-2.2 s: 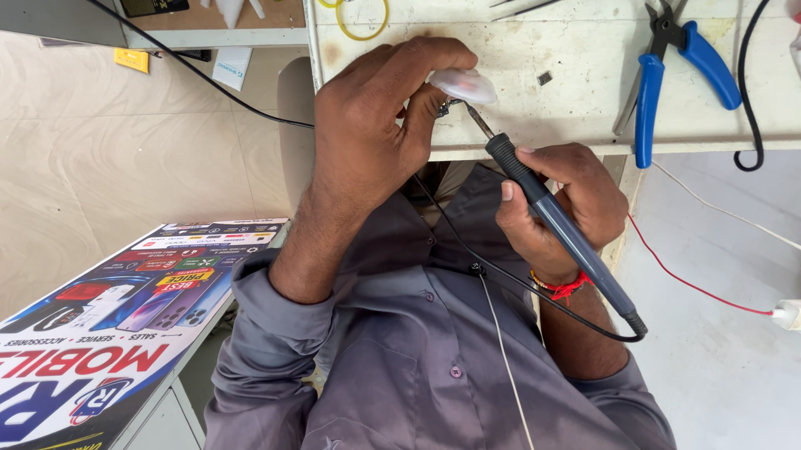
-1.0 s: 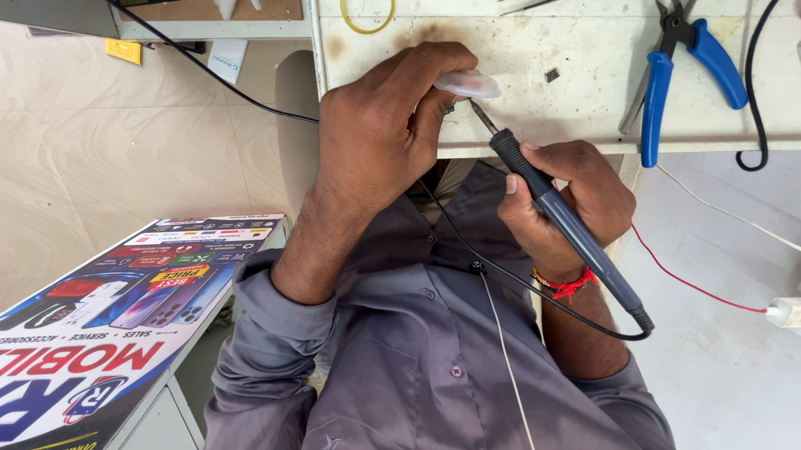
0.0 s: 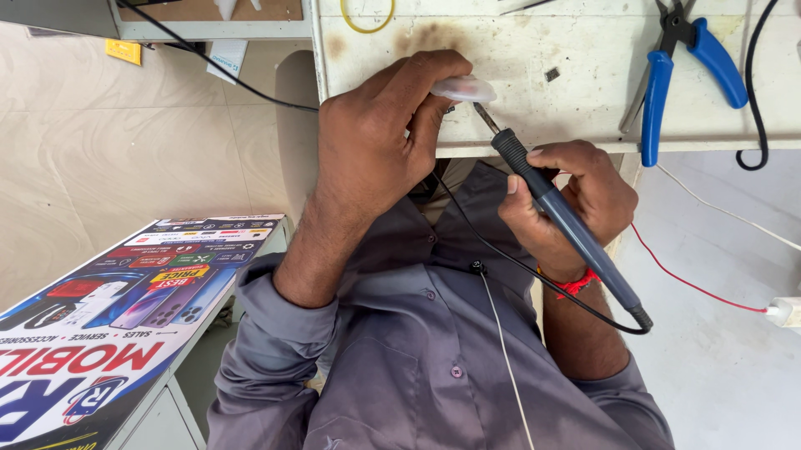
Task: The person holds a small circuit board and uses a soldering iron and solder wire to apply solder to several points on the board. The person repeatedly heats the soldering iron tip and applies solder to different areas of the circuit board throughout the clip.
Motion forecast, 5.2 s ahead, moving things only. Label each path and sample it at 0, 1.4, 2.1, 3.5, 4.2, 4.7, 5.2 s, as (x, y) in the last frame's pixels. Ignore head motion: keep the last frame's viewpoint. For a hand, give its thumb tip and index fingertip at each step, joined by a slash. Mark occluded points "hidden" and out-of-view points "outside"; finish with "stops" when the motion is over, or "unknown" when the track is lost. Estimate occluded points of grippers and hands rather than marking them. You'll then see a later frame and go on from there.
small black circuit board: (451, 108) (451, 109) (452, 109) (462, 100) stops

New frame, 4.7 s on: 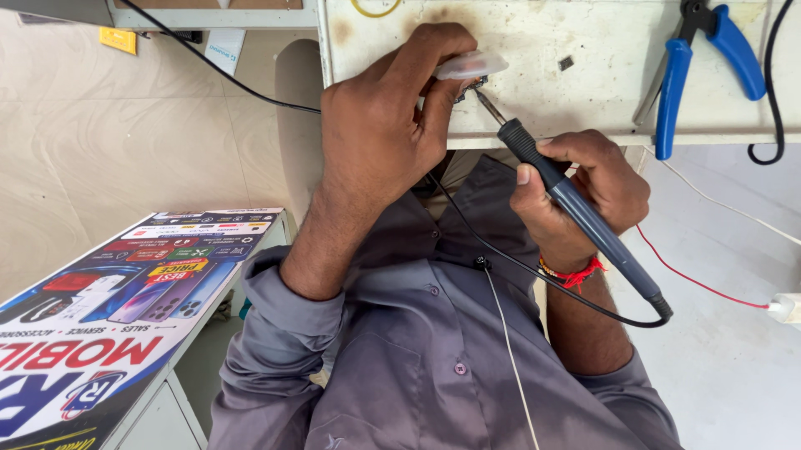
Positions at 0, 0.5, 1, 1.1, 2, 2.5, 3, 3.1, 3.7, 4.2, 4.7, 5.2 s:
grey-blue soldering iron: (572, 200) (571, 199) (563, 204) (562, 204) (574, 200) (581, 202) (584, 202) (584, 202) (590, 199) (580, 201) stops
small black circuit board: (469, 87) (469, 86) (470, 85) (471, 85) (478, 83) (478, 84) (487, 86) (488, 86) (471, 82) (476, 84) hidden hidden
right hand: (517, 158)/(553, 144) (518, 156)/(553, 144) (511, 160)/(542, 147) (508, 160)/(541, 147) (527, 154)/(558, 146) (531, 155)/(563, 148) (540, 170)/(575, 154) (541, 172)/(576, 153) (547, 171)/(580, 153) (535, 167)/(568, 150) (530, 157)/(564, 144) (526, 153)/(561, 143)

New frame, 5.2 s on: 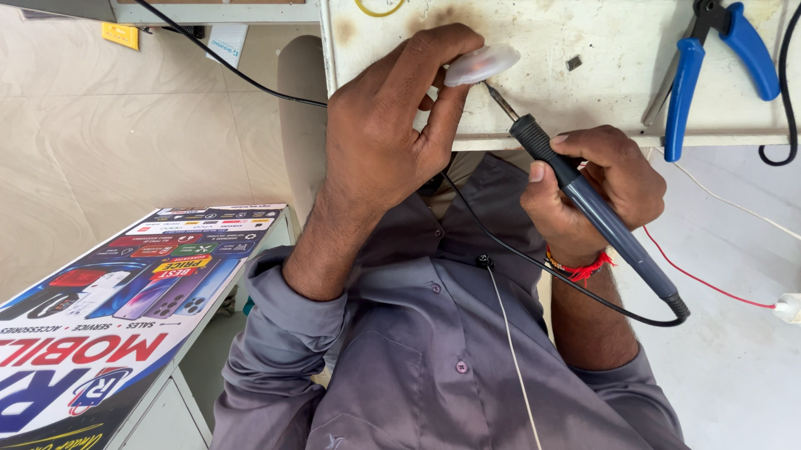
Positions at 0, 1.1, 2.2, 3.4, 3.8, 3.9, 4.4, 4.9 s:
round white solder wick spool: (482, 65) (477, 64) (467, 54) stops
left hand: (470, 70)/(468, 42) (464, 62)/(465, 39) (456, 62)/(457, 31) stops

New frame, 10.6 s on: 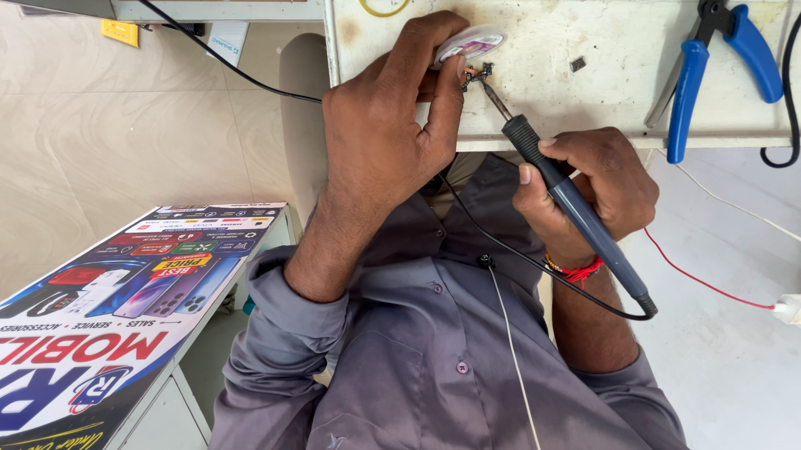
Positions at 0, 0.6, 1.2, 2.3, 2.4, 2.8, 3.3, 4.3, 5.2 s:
grey-blue soldering iron: (567, 195) (569, 194) (571, 195) (586, 191) (585, 192) (575, 193) (593, 190) (622, 214) (653, 213)
round white solder wick spool: (469, 45) (471, 43) (472, 44) (471, 42) (470, 41) (471, 42) (474, 45) (477, 33) (434, 22)
small black circuit board: (476, 76) (476, 76) (478, 76) (478, 76) (478, 76) (477, 77) (480, 77) (472, 80) (454, 75)
left hand: (457, 57)/(455, 27) (459, 54)/(456, 26) (461, 55)/(457, 28) (462, 52)/(455, 24) (462, 54)/(453, 25) (461, 53)/(454, 21) (462, 54)/(456, 26) (450, 42)/(465, 8) (441, 104)/(430, 69)
right hand: (518, 155)/(554, 144) (518, 155)/(554, 143) (519, 152)/(557, 143) (535, 155)/(574, 138) (532, 156)/(571, 139) (523, 151)/(560, 138) (559, 161)/(590, 143) (601, 194)/(620, 168) (629, 186)/(665, 160)

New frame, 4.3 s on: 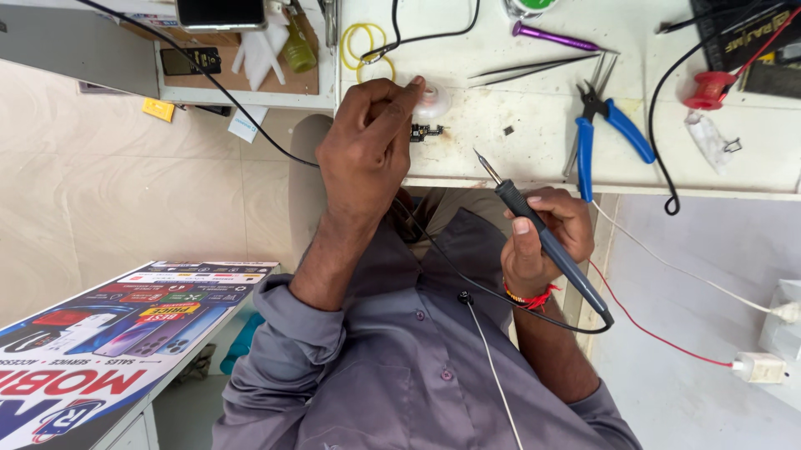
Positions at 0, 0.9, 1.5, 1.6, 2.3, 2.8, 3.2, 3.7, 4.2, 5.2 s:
grey-blue soldering iron: (543, 235) (564, 233) (565, 228) (567, 228) (547, 219) (543, 221) (545, 217) (543, 217) (541, 212) (557, 290)
round white solder wick spool: (429, 101) (402, 95) stops
small black circuit board: (425, 131) (416, 131) (424, 145) (426, 146) (427, 147) (429, 169) (446, 247) (460, 294) (462, 300) (463, 286)
left hand: (410, 106)/(418, 84) (407, 151)/(398, 125) (411, 159)/(408, 135) (411, 160)/(409, 135) (414, 159)/(411, 138) (408, 173)/(412, 167) (426, 240)/(425, 249) (432, 291)/(437, 304) (438, 301)/(439, 315) (440, 298)/(432, 287)
right hand: (525, 218)/(540, 201) (543, 211)/(569, 194) (548, 206)/(572, 196) (550, 205)/(573, 196) (523, 191)/(551, 183) (517, 191)/(549, 183) (517, 185)/(548, 180) (516, 186)/(546, 181) (520, 187)/(553, 180) (486, 307)/(556, 295)

